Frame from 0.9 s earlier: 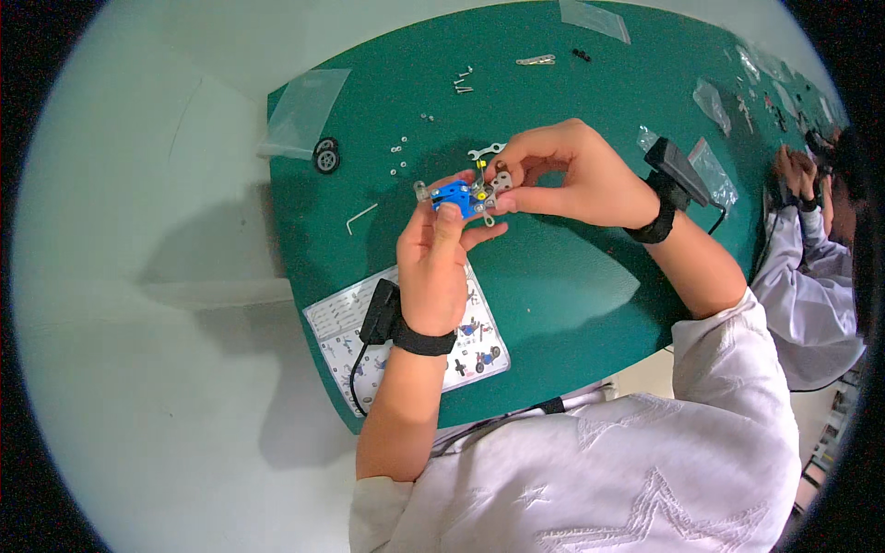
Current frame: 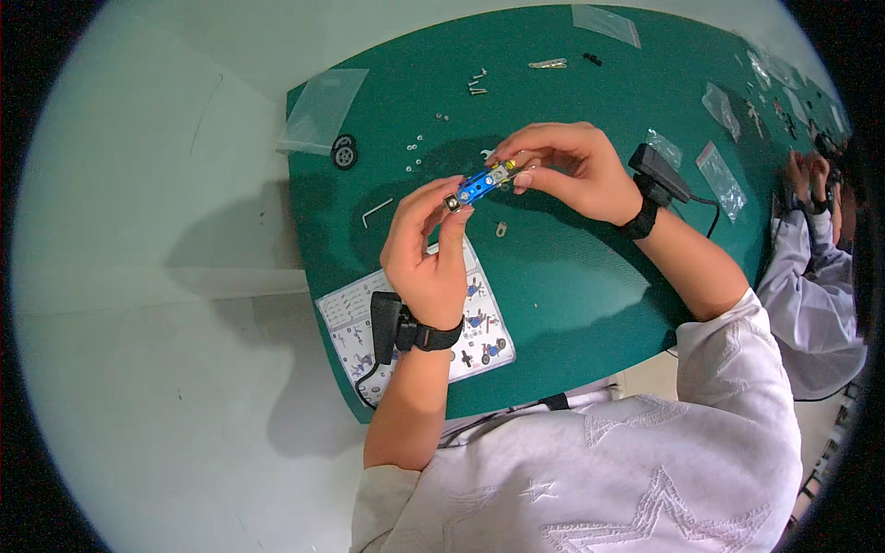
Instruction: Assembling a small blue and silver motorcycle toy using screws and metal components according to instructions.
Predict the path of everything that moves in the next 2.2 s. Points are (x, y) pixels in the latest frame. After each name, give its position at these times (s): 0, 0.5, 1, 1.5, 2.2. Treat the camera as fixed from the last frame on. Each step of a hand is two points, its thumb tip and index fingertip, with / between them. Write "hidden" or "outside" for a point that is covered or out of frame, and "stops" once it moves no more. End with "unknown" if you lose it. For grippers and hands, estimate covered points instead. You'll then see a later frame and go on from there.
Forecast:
blue and silver toy motorcycle assembly: (483, 184) (488, 176) (491, 199) stops
left hand: (458, 209)/(448, 188) (481, 200)/(449, 165) (488, 211)/(467, 185) (493, 216)/(477, 189) (492, 215)/(479, 188)
right hand: (523, 180)/(503, 158) (526, 167)/(507, 148) (524, 194)/(506, 170) (521, 198)/(508, 176) (521, 203)/(507, 182)

